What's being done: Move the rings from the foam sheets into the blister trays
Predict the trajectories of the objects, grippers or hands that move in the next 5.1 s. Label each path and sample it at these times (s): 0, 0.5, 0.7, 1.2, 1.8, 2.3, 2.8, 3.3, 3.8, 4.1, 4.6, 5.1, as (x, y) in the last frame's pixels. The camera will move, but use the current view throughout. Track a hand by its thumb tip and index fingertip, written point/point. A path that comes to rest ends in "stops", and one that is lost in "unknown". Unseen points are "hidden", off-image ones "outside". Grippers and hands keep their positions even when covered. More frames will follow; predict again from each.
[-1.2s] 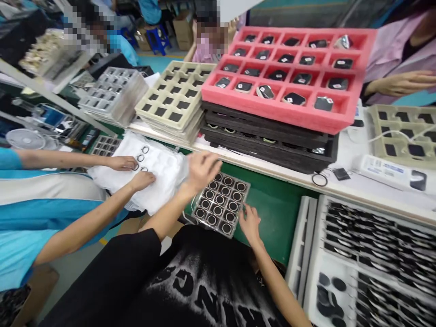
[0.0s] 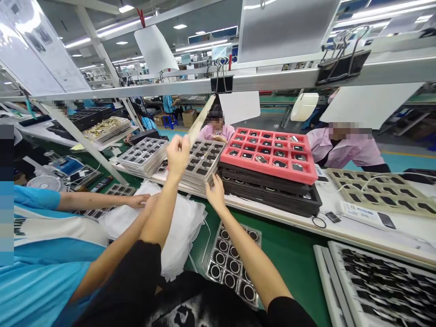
beige blister tray: (200, 120) (220, 235) (228, 254) (237, 257) (244, 255) stops
white foam sheet: (160, 227) (160, 227) (160, 227) (160, 227) (160, 227) (149, 211) (150, 210) (151, 213) (150, 214) (147, 212) (129, 198) outside
left hand: (188, 140)/(184, 154) (190, 246)/(187, 233) (204, 253)/(206, 245) (214, 255)/(213, 244) (180, 246)/(176, 245) (161, 229)/(158, 225) (160, 230)/(165, 226) (161, 232)/(166, 229) (172, 243)/(168, 234) (165, 239)/(163, 231) (94, 241)/(89, 215) unknown
right hand: (207, 182)/(211, 175) (241, 261)/(237, 246) (252, 274)/(249, 269) (255, 282)/(262, 276) (224, 263)/(227, 251) (186, 238)/(189, 233) (187, 241)/(188, 243) (183, 239)/(185, 241) (175, 224)/(176, 226) (167, 216)/(168, 221) (149, 231)/(170, 207) outside

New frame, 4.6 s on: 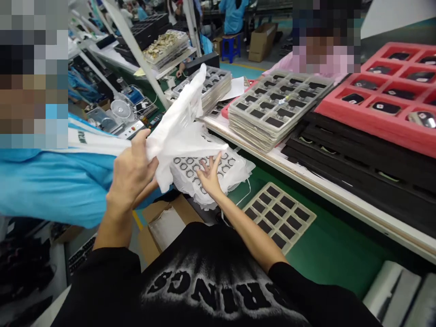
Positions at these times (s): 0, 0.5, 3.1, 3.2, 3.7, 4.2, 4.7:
white foam sheet: (181, 130) (119, 257) (167, 227) stops
left hand: (154, 159)/(150, 134) outside unknown
right hand: (198, 166)/(219, 151) (134, 249)/(117, 204) unknown

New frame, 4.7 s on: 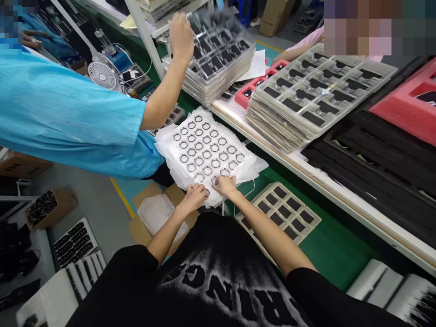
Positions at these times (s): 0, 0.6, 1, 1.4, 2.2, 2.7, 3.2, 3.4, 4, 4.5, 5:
metal ring: hidden hidden (199, 171) (198, 167) (283, 190) stops
metal ring: hidden hidden (225, 172) (226, 173) (295, 201) stops
metal ring: (206, 193) (198, 178) hidden hidden hidden (274, 197) stops
metal ring: (216, 183) (217, 186) hidden hidden hidden (286, 208) stops
metal ring: hidden hidden hidden hidden hidden hidden hidden hidden (218, 159) (217, 160) (245, 170)
metal ring: hidden hidden hidden hidden hidden hidden hidden hidden (235, 163) (240, 154) (260, 173)
left hand: (206, 196)/(206, 198) (202, 181)/(201, 181) (202, 173)/(200, 176) (198, 164)/(197, 169) (287, 194)/(282, 195) (277, 204)/(276, 199) (256, 190)/(257, 186) (212, 171)/(212, 171) (214, 163)/(213, 163) (215, 165)/(214, 165) (239, 173)/(237, 174)
right hand: (213, 185)/(216, 186) (222, 189)/(218, 190) (224, 175)/(223, 175) (227, 177)/(226, 177) (296, 204)/(289, 204) (288, 214)/(284, 209) (272, 199)/(270, 192) (243, 178)/(239, 171) (232, 168)/(230, 169) (237, 159)/(236, 160) (252, 175)/(249, 174)

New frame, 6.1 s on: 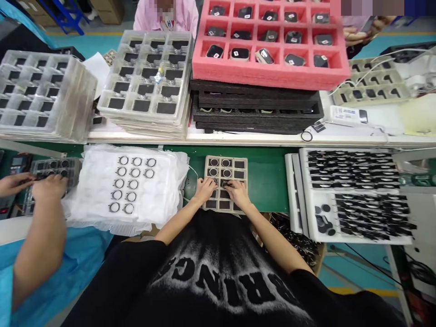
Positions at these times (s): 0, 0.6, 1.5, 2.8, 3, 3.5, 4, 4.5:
metal ring: hidden hidden hidden hidden hidden (131, 183) (134, 174) (180, 190)
metal ring: hidden hidden hidden hidden hidden (145, 180) (147, 167) (198, 188)
left hand: (217, 186)/(216, 187) (216, 196)/(215, 199) (201, 184)/(201, 187) (180, 195)/(183, 196) (136, 191)/(140, 189) (134, 185)/(134, 186) (135, 176)/(136, 177) (176, 188)/(179, 194)
right hand: (227, 189)/(223, 187) (227, 188)/(225, 189) (220, 196)/(216, 192) (207, 195)/(203, 194) (164, 187)/(160, 185) (150, 181)/(152, 182) (152, 170)/(154, 172) (201, 189)/(202, 190)

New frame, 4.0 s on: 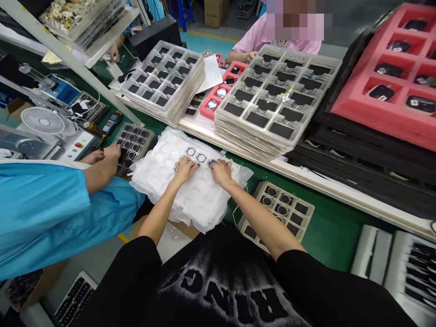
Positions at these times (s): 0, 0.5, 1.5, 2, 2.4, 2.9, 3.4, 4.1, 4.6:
white foam sheet: (189, 175) (189, 175) (189, 175) (189, 175) (189, 175) (192, 179) (189, 176) (166, 167) outside
metal ring: (195, 164) (235, 202) (292, 240) (292, 239) (290, 243) (290, 243) (290, 243) hidden hidden
metal ring: (213, 164) (255, 209) (292, 255) (293, 256) (293, 258) (292, 262) (292, 262) hidden hidden
left hand: (196, 166)/(195, 168) (232, 198)/(231, 204) (293, 248)/(285, 244) (290, 249)/(286, 244) (256, 230)/(253, 224) (216, 209)/(211, 206) (210, 206)/(205, 206) (183, 211)/(167, 199) unknown
right hand: (212, 168)/(212, 170) (257, 212)/(253, 212) (293, 261)/(285, 256) (289, 264)/(283, 254) (278, 255)/(269, 247) (234, 223)/(228, 217) (227, 208)/(224, 201) (202, 160)/(181, 160) (209, 239)/(202, 233)

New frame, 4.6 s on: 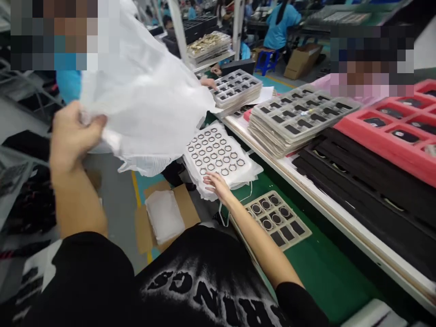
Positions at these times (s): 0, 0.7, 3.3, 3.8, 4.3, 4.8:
white foam sheet: (146, 95) (108, 236) (168, 220) (165, 216) stops
left hand: (101, 113)/(91, 113) (79, 270)/(76, 273) (171, 238)/(166, 241) (172, 228)/(172, 232) unknown
right hand: (208, 174)/(205, 173) (202, 228)/(201, 228) unknown

